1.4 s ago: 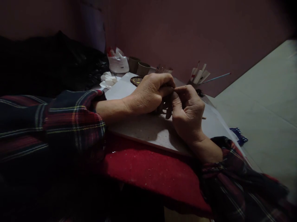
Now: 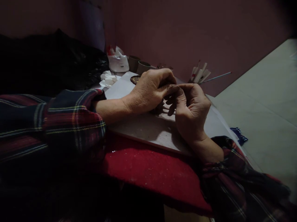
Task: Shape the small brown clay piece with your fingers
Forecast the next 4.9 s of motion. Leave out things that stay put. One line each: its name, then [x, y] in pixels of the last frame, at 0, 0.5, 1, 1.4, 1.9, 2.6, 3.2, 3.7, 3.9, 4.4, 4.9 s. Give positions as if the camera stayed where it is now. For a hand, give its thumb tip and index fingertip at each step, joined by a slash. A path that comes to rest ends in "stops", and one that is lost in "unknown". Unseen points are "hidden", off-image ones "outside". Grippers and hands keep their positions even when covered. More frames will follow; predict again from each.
small brown clay piece: [173, 96] [173, 96] [171, 98] [171, 97] [170, 98] [170, 98] [171, 98] [170, 97] [170, 98] [173, 94] [174, 85]
left hand: [179, 87]/[176, 89] [178, 88]/[176, 90] [175, 90]/[173, 93] [175, 92]/[172, 94] [174, 93]/[170, 95] [182, 92]/[173, 94] [173, 92]/[170, 95] [172, 92]/[170, 95] [175, 92]/[170, 94] [173, 88]/[174, 91] [182, 89]/[178, 90]
right hand: [179, 88]/[174, 90] [177, 88]/[173, 91] [173, 89]/[171, 95] [171, 91]/[170, 96] [171, 91]/[169, 96] [171, 92]/[170, 97] [171, 91]/[170, 97] [170, 91]/[169, 97] [171, 90]/[170, 96] [177, 89]/[172, 93] [179, 89]/[174, 91]

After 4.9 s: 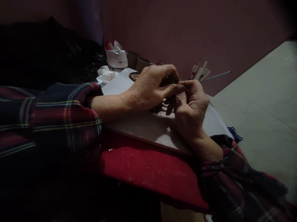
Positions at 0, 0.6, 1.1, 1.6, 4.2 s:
small brown clay piece: [175, 82] [175, 87] [174, 88] [177, 82] [175, 88]
left hand: [183, 86]/[179, 87] [177, 80]/[178, 83] [177, 81]/[177, 84] [182, 87]/[179, 84] [173, 86]/[176, 87]

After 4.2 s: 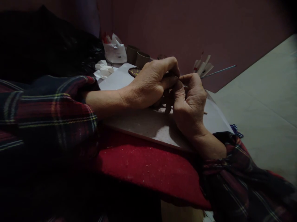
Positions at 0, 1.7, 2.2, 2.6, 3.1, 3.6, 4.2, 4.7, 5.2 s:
small brown clay piece: [176, 83] [173, 88] [173, 88] [172, 89] [172, 89] [172, 89] [172, 88] [172, 89] [175, 85]
left hand: [174, 81]/[178, 81] [170, 84]/[172, 87] [171, 84]/[172, 87] unknown
right hand: [176, 82]/[175, 87] [171, 83]/[172, 91] [171, 82]/[171, 91] [170, 84]/[170, 91] [169, 82]/[171, 92] [170, 83]/[170, 92] [169, 83]/[170, 91] [170, 83]/[170, 92] [177, 80]/[174, 85]

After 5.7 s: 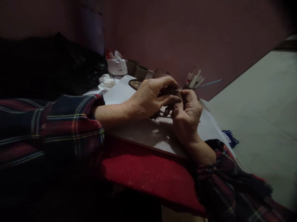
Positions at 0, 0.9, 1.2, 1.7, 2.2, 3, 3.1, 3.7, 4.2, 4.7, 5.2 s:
small brown clay piece: [173, 93] [170, 98] [172, 95] [174, 97] [172, 96] [173, 94] [172, 95] [173, 97] [173, 96] [175, 96] [173, 90]
left hand: [176, 97]/[177, 93] [180, 89]/[174, 93] [184, 83]/[177, 91] [180, 87]/[174, 93] [191, 83]/[173, 94] [193, 83]/[173, 97] [189, 83]/[174, 94] [178, 92]/[177, 92] [174, 92]/[177, 92] [175, 92]/[177, 93] [177, 95]/[177, 94]
right hand: [176, 93]/[173, 97] [171, 98]/[172, 96] [174, 95]/[173, 95] [179, 94]/[175, 98] [170, 97]/[174, 96] [172, 98]/[174, 99] [170, 98]/[174, 97] [172, 97]/[172, 96] [176, 95]/[172, 94] [181, 94]/[177, 91] [179, 95]/[175, 92]

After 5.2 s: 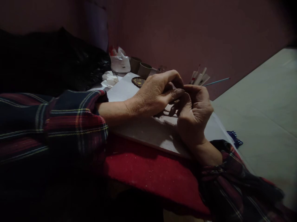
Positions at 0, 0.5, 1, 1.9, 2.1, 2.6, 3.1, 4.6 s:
small brown clay piece: [179, 88] [177, 90] [176, 90] [174, 100] [175, 99] [176, 96] [176, 94] [174, 95]
left hand: [182, 92]/[182, 92] [183, 94]/[181, 93] [180, 94]/[178, 96] [178, 94]/[175, 97] [179, 94]/[175, 97] [182, 89]/[177, 94] [189, 82]/[180, 93] [182, 85]/[176, 94]
right hand: [184, 93]/[180, 90] [184, 92]/[179, 92] [179, 93]/[176, 96] [175, 93]/[174, 97] [176, 93]/[175, 96] [181, 92]/[175, 94] [180, 93]/[177, 91] [175, 93]/[173, 94]

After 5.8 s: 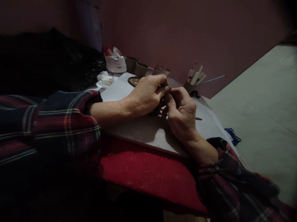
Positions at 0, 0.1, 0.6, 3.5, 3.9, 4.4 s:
left hand: [170, 87]/[167, 95] [170, 87]/[166, 95] [167, 88]/[165, 94] [166, 91]/[164, 98] stops

